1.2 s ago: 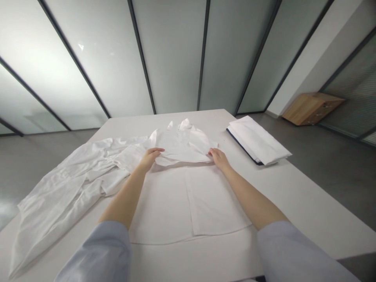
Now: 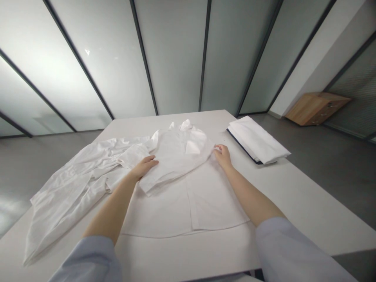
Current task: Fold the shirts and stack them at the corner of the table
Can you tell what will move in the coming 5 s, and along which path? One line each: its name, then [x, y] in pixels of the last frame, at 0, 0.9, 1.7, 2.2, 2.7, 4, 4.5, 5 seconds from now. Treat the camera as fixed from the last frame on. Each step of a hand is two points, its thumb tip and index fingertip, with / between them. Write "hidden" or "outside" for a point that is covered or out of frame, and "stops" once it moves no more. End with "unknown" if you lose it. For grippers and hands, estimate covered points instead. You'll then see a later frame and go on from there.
right hand: [214, 150]/[214, 147] [211, 155]/[211, 150] [203, 137]/[203, 135] [210, 130]/[210, 132] [209, 133]/[210, 131] [212, 159]/[213, 154] [212, 159]/[213, 154] [211, 161]/[210, 152]

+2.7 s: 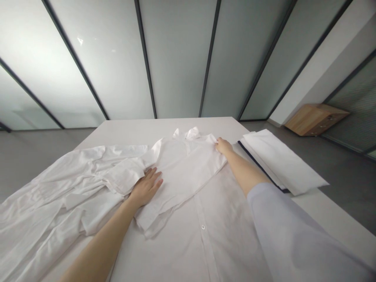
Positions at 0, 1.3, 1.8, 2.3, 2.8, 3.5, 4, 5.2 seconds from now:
white button-up shirt: [195, 193] [196, 198] [196, 198] [195, 196] [193, 207] [193, 208] [193, 208] [194, 205]
left hand: [161, 180]/[161, 174] [162, 206]/[168, 203] [173, 195]/[171, 184] [173, 194]/[167, 176] [169, 187]/[167, 181] [169, 183]/[165, 174] [169, 183]/[166, 175] [171, 181]/[165, 169]
right hand: [216, 144]/[217, 141] [222, 178]/[223, 171] [222, 178]/[223, 171] [221, 180]/[219, 169] [230, 169]/[228, 168] [227, 164]/[227, 162] [212, 149]/[211, 149] [211, 179]/[214, 167]

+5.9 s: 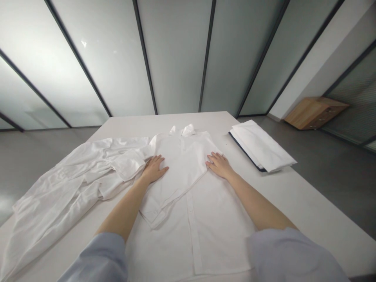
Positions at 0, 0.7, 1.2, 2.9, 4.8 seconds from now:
left hand: [167, 167]/[164, 159] [166, 167]/[164, 159] [164, 167]/[164, 163] [159, 167]/[160, 154] [153, 140]/[153, 141]

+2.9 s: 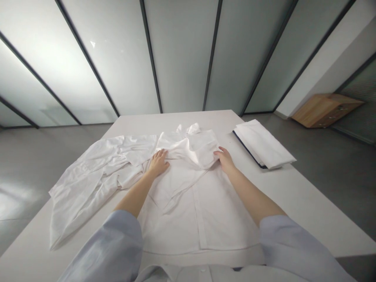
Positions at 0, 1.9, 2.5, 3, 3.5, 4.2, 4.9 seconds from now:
white button-up shirt: [193, 179] [193, 181] [193, 180] [193, 179] [196, 189] [194, 197] [191, 198]
left hand: [167, 163]/[168, 151] [160, 138]/[160, 139] [173, 149]/[166, 143] [178, 159]/[169, 151] [179, 168]/[171, 159] [175, 161]/[170, 153] [175, 148]/[175, 145]

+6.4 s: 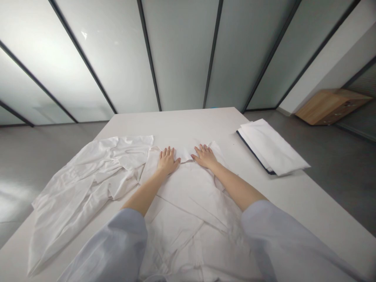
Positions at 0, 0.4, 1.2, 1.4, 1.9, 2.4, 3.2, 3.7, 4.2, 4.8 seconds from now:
white button-up shirt: [191, 208] [190, 201] [189, 161] [188, 158] [191, 153] [191, 153] [192, 155] [191, 155] [191, 151] [192, 151]
left hand: [180, 159]/[174, 149] [190, 173]/[183, 161] [187, 171]/[179, 160] [186, 170]/[178, 158] [180, 166]/[178, 164] [188, 184]/[181, 168] [194, 196]/[192, 190] [192, 187]/[189, 187] [168, 172]/[173, 166] [155, 165]/[156, 169]
right hand: [191, 155]/[194, 147] [194, 149]/[196, 142] [194, 155]/[197, 146] [193, 154]/[195, 144] [209, 173]/[209, 165] [204, 179]/[205, 167] [198, 196]/[200, 191] [202, 187]/[201, 188] [222, 171]/[214, 163] [234, 165]/[226, 164]

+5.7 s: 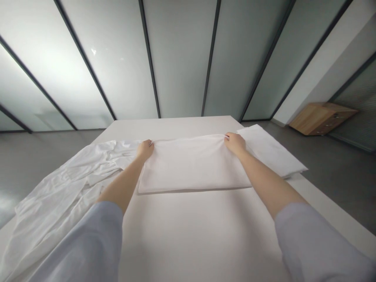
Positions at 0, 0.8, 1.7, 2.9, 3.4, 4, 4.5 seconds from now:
white button-up shirt: [191, 163] [189, 162] [190, 176] [190, 170] [191, 170] [189, 157] [189, 161]
left hand: [152, 144]/[153, 145] [173, 154]/[170, 146] [154, 162]/[146, 160] unknown
right hand: [226, 138]/[224, 137] [204, 151]/[206, 145] [226, 161]/[230, 159] [229, 151]/[226, 149] [219, 155]/[220, 148] [191, 158]/[196, 160] [191, 171]/[193, 166]

